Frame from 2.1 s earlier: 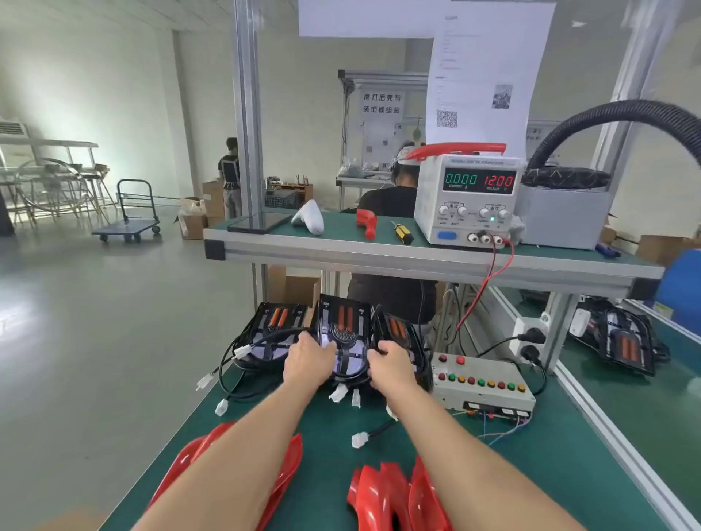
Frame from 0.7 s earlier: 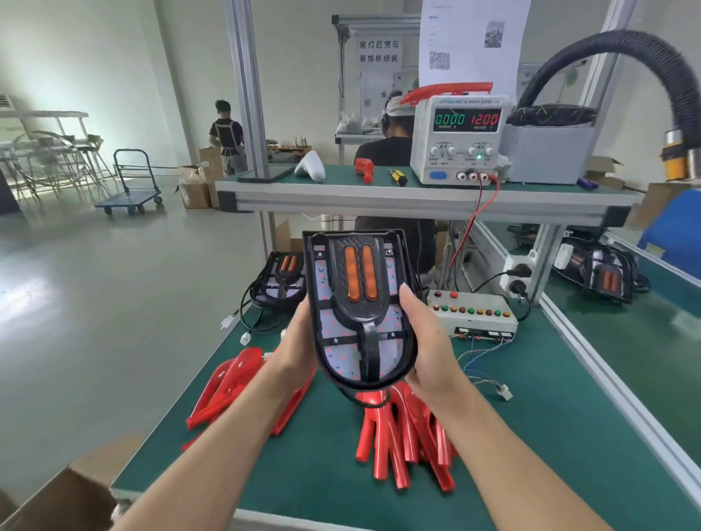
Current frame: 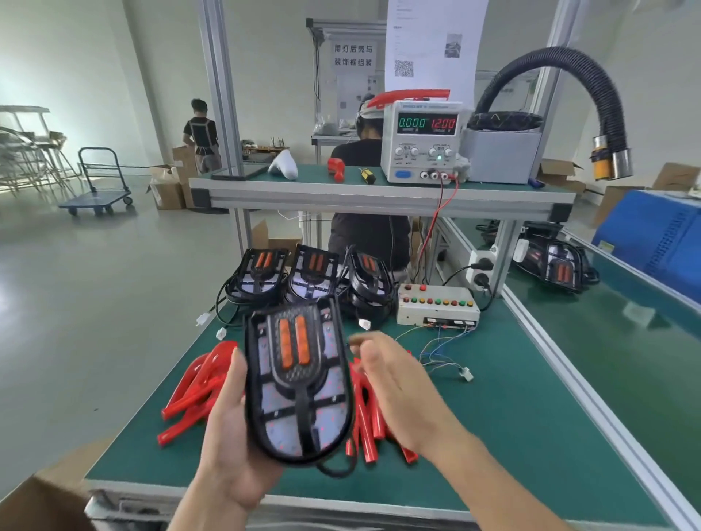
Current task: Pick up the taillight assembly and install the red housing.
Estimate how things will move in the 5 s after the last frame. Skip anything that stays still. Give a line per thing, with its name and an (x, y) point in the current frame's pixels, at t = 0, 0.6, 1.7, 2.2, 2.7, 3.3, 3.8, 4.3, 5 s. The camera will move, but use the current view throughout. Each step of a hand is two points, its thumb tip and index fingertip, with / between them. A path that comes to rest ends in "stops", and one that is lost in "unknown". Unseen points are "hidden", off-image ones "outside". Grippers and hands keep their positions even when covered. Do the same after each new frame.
black taillight assembly: (299, 378) (305, 427) (292, 385) (305, 358) (302, 425) (326, 413) (328, 413) (326, 410) (322, 405)
red curved housing piece: hidden (394, 379) (452, 413) (390, 443) (395, 412) (367, 398) (366, 417) (363, 419) (348, 379)
white taillight plug on black cable: hidden hidden hidden hidden (250, 345) (245, 338) (212, 391) stops
left hand: (247, 348)/(309, 347) (254, 389)/(310, 389) (237, 372)/(296, 356) unknown
right hand: (362, 343)/(348, 359) (379, 378)/(394, 361) (446, 367)/(424, 362) (358, 390)/(343, 402) (333, 360)/(340, 383) (343, 333)/(334, 337) (336, 340)/(320, 336) (330, 335)/(325, 338) (336, 384)/(349, 361)

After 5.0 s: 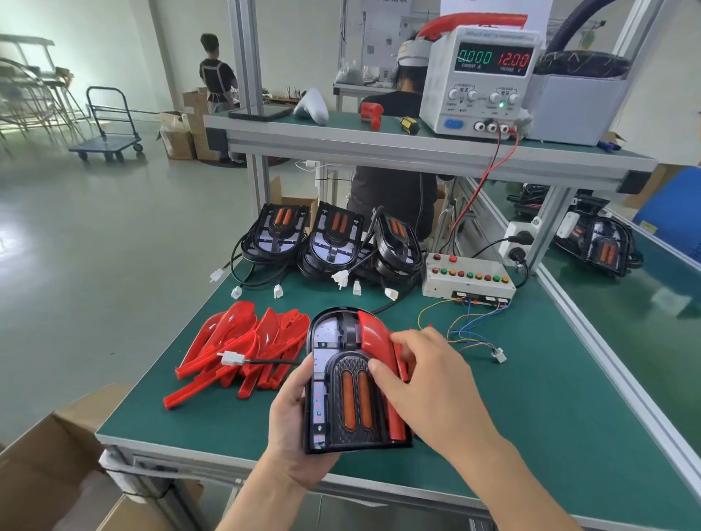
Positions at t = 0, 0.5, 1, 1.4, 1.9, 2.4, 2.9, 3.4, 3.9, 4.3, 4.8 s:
red curved housing piece: (382, 356) (383, 345) (374, 339) (374, 352) (384, 346) (364, 358) (371, 358) (373, 356) (377, 348) stops
white taillight plug on black cable: (232, 358) (233, 356) (225, 382) (216, 414) (220, 417) (240, 453) stops
left hand: (326, 363)/(363, 362) (344, 380)/(374, 369) (334, 372)/(363, 364) (317, 364)/(355, 357) (340, 374)/(370, 364) (364, 313)/(351, 322) (370, 332)/(360, 332) (369, 321)/(355, 332) (368, 316)/(356, 324) (369, 344)/(354, 324) (361, 330)/(354, 322)
right hand: (370, 361)/(384, 336) (382, 365)/(397, 374) (383, 359)/(387, 350) (383, 367)/(399, 362) (402, 373)/(402, 410) (392, 394)/(395, 391) (396, 381)/(402, 397) (397, 390)/(391, 395) (402, 374)/(392, 385) (399, 381)/(384, 375) (401, 382)/(388, 367)

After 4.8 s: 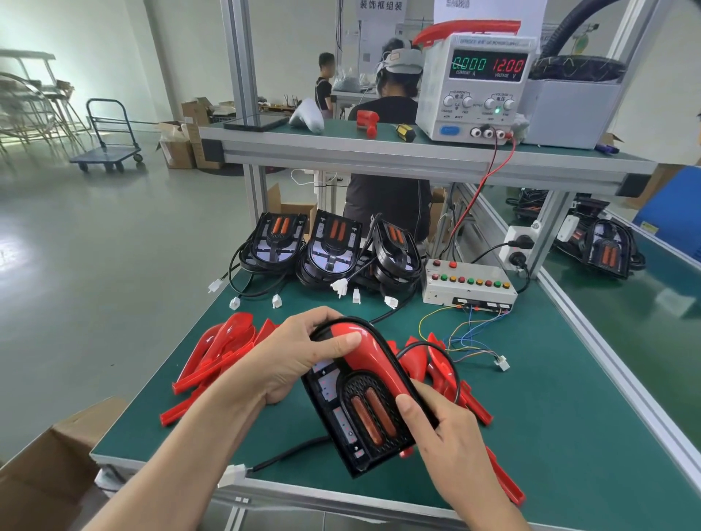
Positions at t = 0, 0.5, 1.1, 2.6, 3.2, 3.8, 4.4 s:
black taillight assembly: (365, 396) (369, 385) (371, 376) (413, 256) (466, 254) (482, 285) (431, 376)
red curved housing piece: (380, 360) (386, 353) (389, 345) (444, 226) (506, 227) (519, 258) (455, 351)
red curved housing piece: hidden hidden hidden (374, 396) (367, 384) (346, 380) (338, 391)
white taillight plug on black cable: (233, 475) (233, 475) (233, 475) (233, 475) (239, 494) (243, 431) (261, 394)
left hand: (360, 343)/(353, 334) (360, 322)/(365, 329) (368, 313)/(366, 315) (361, 456)/(351, 441) (404, 429)/(370, 411) (381, 409)/(360, 423) (376, 432)/(359, 442)
right hand: (402, 397)/(388, 380) (412, 391)/(397, 372) (412, 374)/(397, 365) (462, 281)/(441, 291) (521, 288)/(483, 287) (535, 319)/(491, 318) (465, 402)/(444, 402)

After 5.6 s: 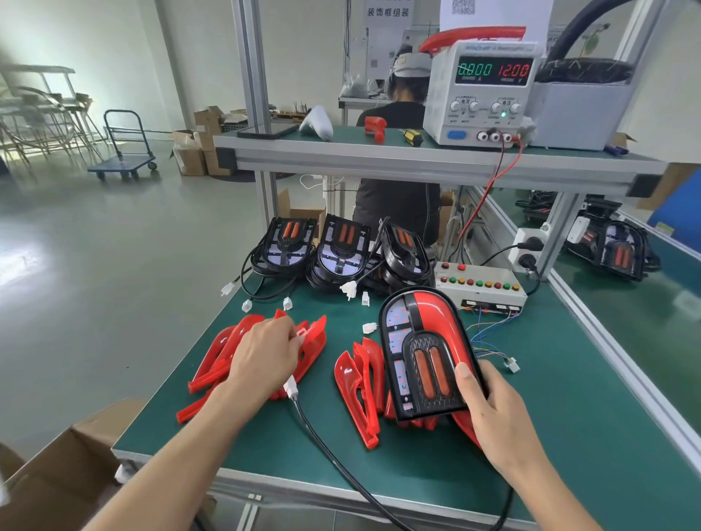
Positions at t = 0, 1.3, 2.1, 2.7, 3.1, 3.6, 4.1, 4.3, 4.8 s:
black taillight assembly: (427, 355) (420, 346) (417, 348) (417, 346) (413, 348) (413, 346) (424, 348) (426, 350) (407, 359)
red curved housing piece: (447, 328) (442, 321) (438, 323) (440, 323) (438, 324) (437, 323) (447, 328) (450, 329) (430, 338)
red curved housing piece: (283, 323) (391, 321) (385, 317) (387, 321) (384, 323) (381, 326) (390, 325) (395, 336) (375, 347)
left hand: (295, 332)/(288, 341) (390, 343)/(379, 353) (384, 334)/(369, 354) (394, 339)/(374, 347) (414, 337)/(397, 334) (418, 345)/(405, 334) (434, 348)/(414, 336) (400, 314)/(423, 335) (376, 301)/(391, 316)
right hand: (462, 365)/(449, 378) (453, 363)/(444, 376) (449, 364)/(439, 384) (450, 362)/(438, 377) (450, 354)/(430, 368) (439, 381)/(470, 361) (390, 397)/(391, 396) (394, 408)/(392, 401) (378, 414)/(378, 418)

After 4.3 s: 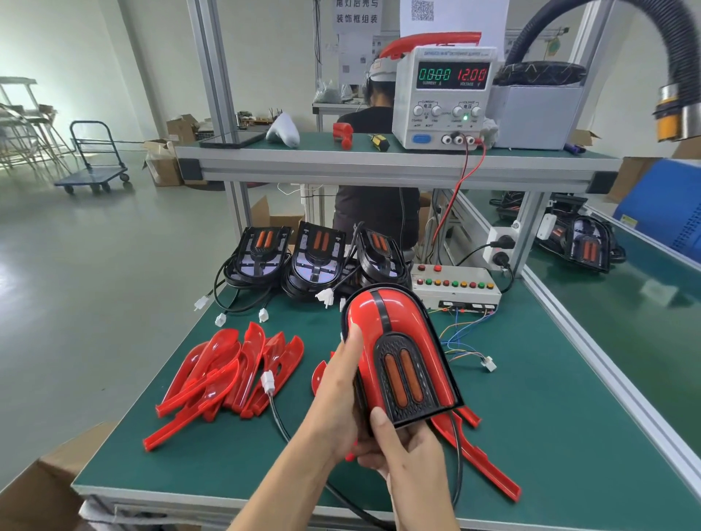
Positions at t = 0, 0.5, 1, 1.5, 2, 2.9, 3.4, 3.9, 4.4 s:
black taillight assembly: (399, 357) (380, 367) (379, 368) (377, 368) (381, 363) (390, 357) (379, 353) (384, 365) (420, 375)
red curved housing piece: (422, 334) (403, 344) (401, 344) (399, 344) (404, 341) (413, 334) (403, 329) (409, 343) (449, 360)
red curved housing piece: (367, 345) (348, 357) (347, 357) (343, 358) (348, 357) (355, 345) (343, 343) (348, 350) (391, 358)
left hand: (368, 323)/(396, 342) (345, 311)/(364, 324) (342, 309)/(367, 324) (340, 314)/(361, 322) (347, 309)/(369, 315) (371, 374)/(374, 359) (364, 382)/(366, 357) (360, 385)/(373, 356) (296, 380)/(286, 393)
right hand: (368, 420)/(368, 411) (353, 426)/(354, 430) (352, 430)/(350, 433) (347, 433)/(344, 439) (353, 427)/(346, 441) (358, 416)/(354, 410) (354, 414)/(356, 402) (454, 389)/(447, 418) (463, 405)/(447, 394)

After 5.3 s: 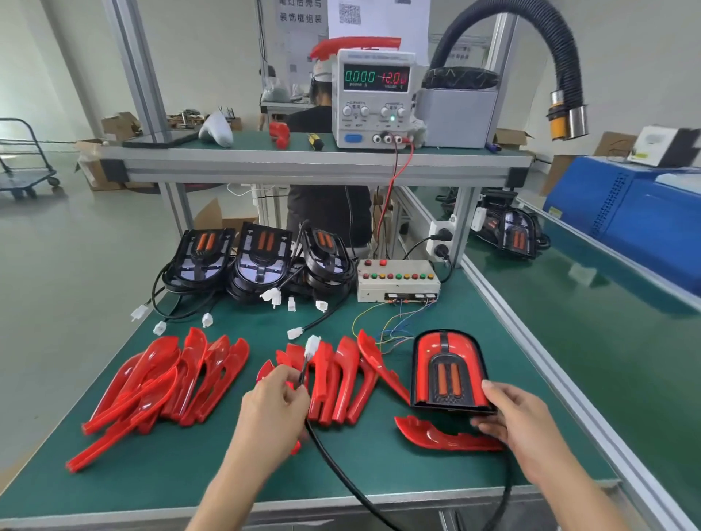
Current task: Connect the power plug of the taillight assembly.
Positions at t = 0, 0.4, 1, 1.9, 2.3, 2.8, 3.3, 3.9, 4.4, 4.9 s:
black taillight assembly: (450, 372) (418, 359) (433, 376) stops
red curved housing piece: (472, 361) (442, 348) (454, 360) stops
red curved housing piece: (425, 360) (396, 346) (406, 366) stops
white taillight plug on black cable: (312, 347) (302, 319) (347, 334) (363, 316) (369, 313) (387, 316) (385, 319) (387, 315) stops
white tester connector with colored wires: hidden hidden hidden (399, 302) (382, 305) (390, 305) (389, 306) (393, 308) stops
left hand: (297, 393)/(306, 391) (295, 364)/(303, 362) (338, 382)/(342, 376) (353, 344)/(364, 344) (364, 320)/(376, 334) (385, 324)/(390, 335) (373, 328)/(388, 340) (373, 324)/(387, 336) (377, 325)/(391, 333) (382, 322)/(396, 328)
right hand: (479, 386)/(471, 390) (446, 369)/(438, 379) (465, 369)/(459, 394) (388, 293)/(399, 306) (378, 294)/(376, 304) (388, 296)/(378, 304) (390, 299)/(384, 297) (391, 304)/(386, 303) stops

